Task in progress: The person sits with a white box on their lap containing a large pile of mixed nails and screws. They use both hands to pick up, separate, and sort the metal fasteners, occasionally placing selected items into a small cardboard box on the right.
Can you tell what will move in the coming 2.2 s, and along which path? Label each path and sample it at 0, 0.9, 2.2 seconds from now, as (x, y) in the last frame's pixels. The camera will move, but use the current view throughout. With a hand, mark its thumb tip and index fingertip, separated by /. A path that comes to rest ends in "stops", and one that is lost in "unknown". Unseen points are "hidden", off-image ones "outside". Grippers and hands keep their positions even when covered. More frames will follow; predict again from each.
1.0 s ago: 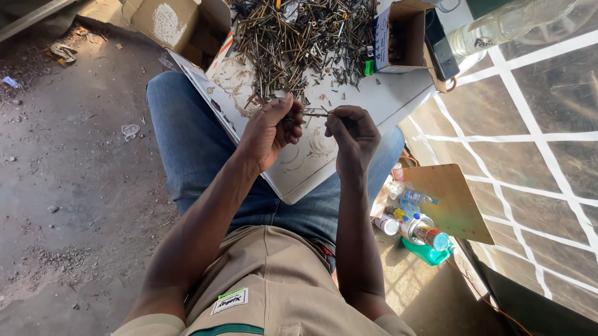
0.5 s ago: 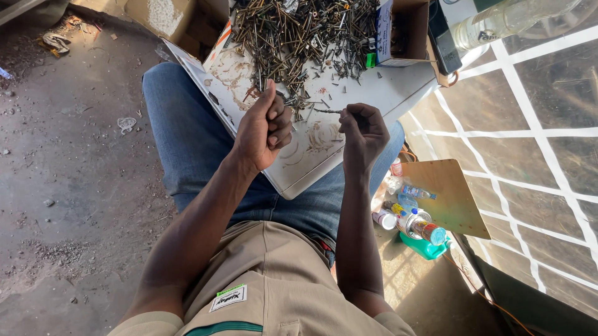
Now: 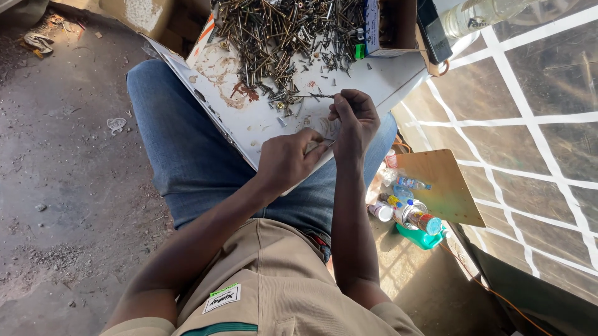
long dark metal screw: (320, 96) (322, 108) (334, 76)
thin metal nail: (326, 140) hidden (304, 95)
left hand: (325, 148)/(318, 143) (302, 90)/(300, 121) (290, 90)/(301, 112)
right hand: (337, 95)/(343, 95) (339, 104)/(346, 103) (349, 78)/(354, 79)

